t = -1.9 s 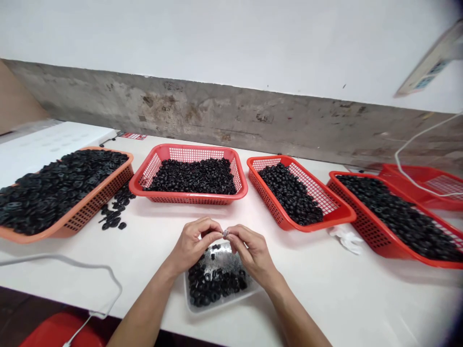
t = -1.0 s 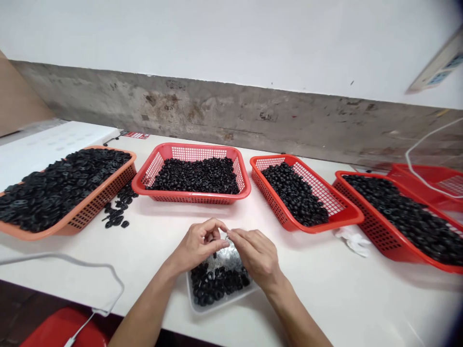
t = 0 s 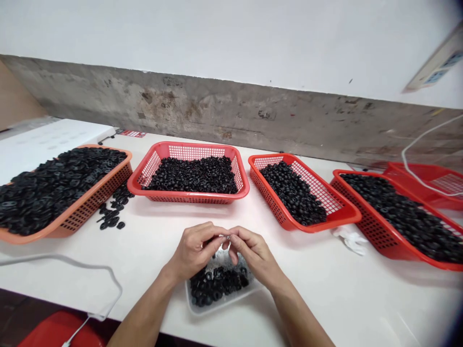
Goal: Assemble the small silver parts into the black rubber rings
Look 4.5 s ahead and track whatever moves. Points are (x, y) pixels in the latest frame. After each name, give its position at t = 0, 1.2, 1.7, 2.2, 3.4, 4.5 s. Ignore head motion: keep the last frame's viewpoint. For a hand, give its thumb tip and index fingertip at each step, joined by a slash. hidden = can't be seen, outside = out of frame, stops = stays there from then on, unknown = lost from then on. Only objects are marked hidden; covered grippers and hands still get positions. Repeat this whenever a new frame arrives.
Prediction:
black rubber ring: (225, 237) hidden (219, 246) (214, 259) (207, 260) (224, 237)
small black cap: hidden hidden hidden hidden (222, 254) (229, 223)
left hand: (223, 239)/(233, 234) (221, 234)/(218, 246) (223, 235)/(223, 251) (216, 263)/(214, 238) (208, 266)/(205, 254) (226, 236)/(229, 228)
right hand: (230, 235)/(223, 244) (227, 242)/(224, 249) (248, 230)/(250, 249) (229, 254)/(242, 270) (225, 250)/(226, 264) (232, 229)/(231, 224)

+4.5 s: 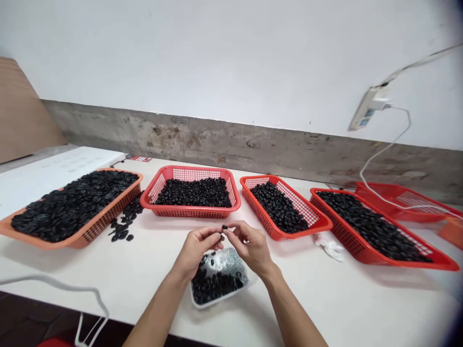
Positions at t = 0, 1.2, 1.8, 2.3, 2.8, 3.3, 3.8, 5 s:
black rubber ring: (221, 237) (223, 221) (224, 221) (224, 218) (218, 217) (216, 217) (213, 221) (215, 222)
small black cap: (225, 227) (224, 216) (225, 217) (226, 215) hidden hidden hidden hidden
left hand: (223, 234)/(225, 231) (224, 217)/(227, 220) (225, 219)/(227, 222) (225, 218)/(228, 208) (218, 217)/(217, 208) (214, 216)/(218, 213) (214, 219)/(218, 219) (217, 219)/(217, 222)
right hand: (227, 231)/(226, 228) (226, 217)/(216, 216) (226, 218)/(222, 219) (229, 214)/(226, 215) (217, 222)/(214, 210) (217, 218)/(213, 212) (211, 223)/(210, 214) (211, 223)/(210, 217)

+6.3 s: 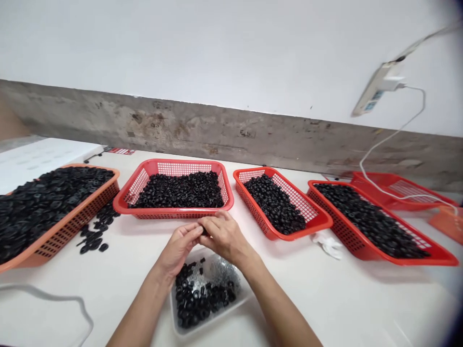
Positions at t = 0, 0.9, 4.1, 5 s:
left hand: (205, 228)/(211, 226) (194, 219)/(197, 221) (199, 225)/(197, 230) (199, 225)/(197, 233)
right hand: (199, 231)/(199, 229) (247, 199)/(250, 187) (199, 286)/(189, 283) (202, 276)/(199, 286)

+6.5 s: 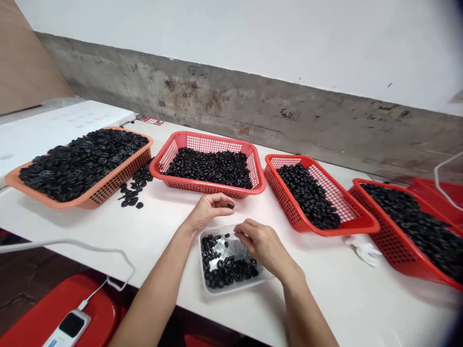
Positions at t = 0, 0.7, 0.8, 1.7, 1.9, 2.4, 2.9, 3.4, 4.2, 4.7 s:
black rubber ring: (231, 206) (232, 206) (232, 206) (236, 211) (238, 218) (240, 216) (240, 213) (243, 215) (240, 210) (244, 213)
small silver part: hidden hidden hidden (233, 237) (245, 225) (244, 216) (243, 213) (246, 216) (242, 212) (247, 215)
left hand: (235, 213)/(235, 205) (235, 204)/(235, 203) (235, 205)/(235, 203) (238, 213)/(238, 211) (239, 219)/(242, 218) (241, 218)/(242, 219) (241, 214)/(242, 215) (243, 216)/(245, 216) (240, 211)/(242, 212) (246, 218)/(251, 213)
right hand: (239, 232)/(235, 235) (231, 244)/(229, 251) (229, 246)/(227, 252) (236, 238)/(237, 243) (247, 224)/(247, 229) (250, 214)/(247, 223) (246, 219)/(241, 218) (251, 218)/(245, 220) (248, 223)/(244, 221) (254, 216)/(249, 220)

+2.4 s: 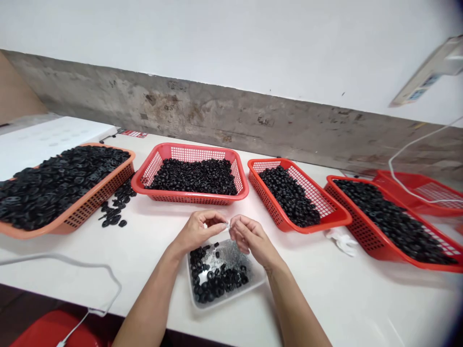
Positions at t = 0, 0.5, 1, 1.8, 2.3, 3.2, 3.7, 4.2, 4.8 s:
black rubber ring: (225, 225) (225, 221) (227, 223) (224, 218) (228, 221) (228, 222) (232, 230) (222, 219) (218, 214)
left hand: (226, 226)/(227, 227) (225, 222)/(227, 223) (227, 224)/(229, 223) (224, 220)/(226, 220) (230, 226)/(235, 220) (229, 225)/(231, 221) (232, 236)/(236, 230) (220, 214)/(223, 214) (217, 212)/(219, 213)
right hand: (234, 221)/(232, 230) (231, 226)/(226, 226) (235, 225)/(229, 228) (232, 231)/(229, 229) (238, 223)/(234, 227) (235, 225)/(232, 229) (232, 232)/(239, 243) (221, 250)/(221, 258) (226, 233)/(225, 232)

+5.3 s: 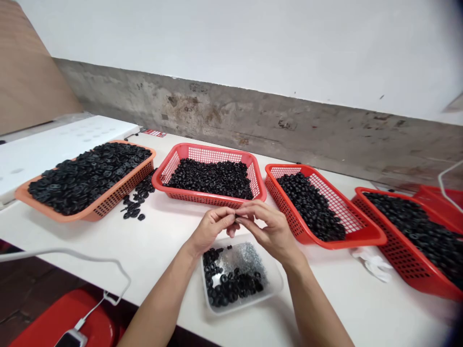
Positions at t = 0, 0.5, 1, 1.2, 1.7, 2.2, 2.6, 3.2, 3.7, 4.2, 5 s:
left hand: (237, 216)/(243, 219) (239, 218)/(243, 220) (240, 217)/(243, 212) (240, 219)/(241, 203) (237, 216)/(234, 197) (236, 216)/(241, 214) (234, 216)/(238, 216) (236, 217)/(240, 215) (236, 217)/(243, 215) (239, 218)/(242, 222) (236, 217)/(240, 219)
right hand: (242, 218)/(236, 216) (245, 218)/(238, 215) (248, 212)/(240, 208) (245, 213)/(237, 210) (237, 220)/(231, 208) (234, 219)/(229, 207) (232, 220)/(229, 207) (239, 219)/(229, 207) (236, 218)/(230, 207) (237, 220)/(230, 210) (240, 220)/(231, 211)

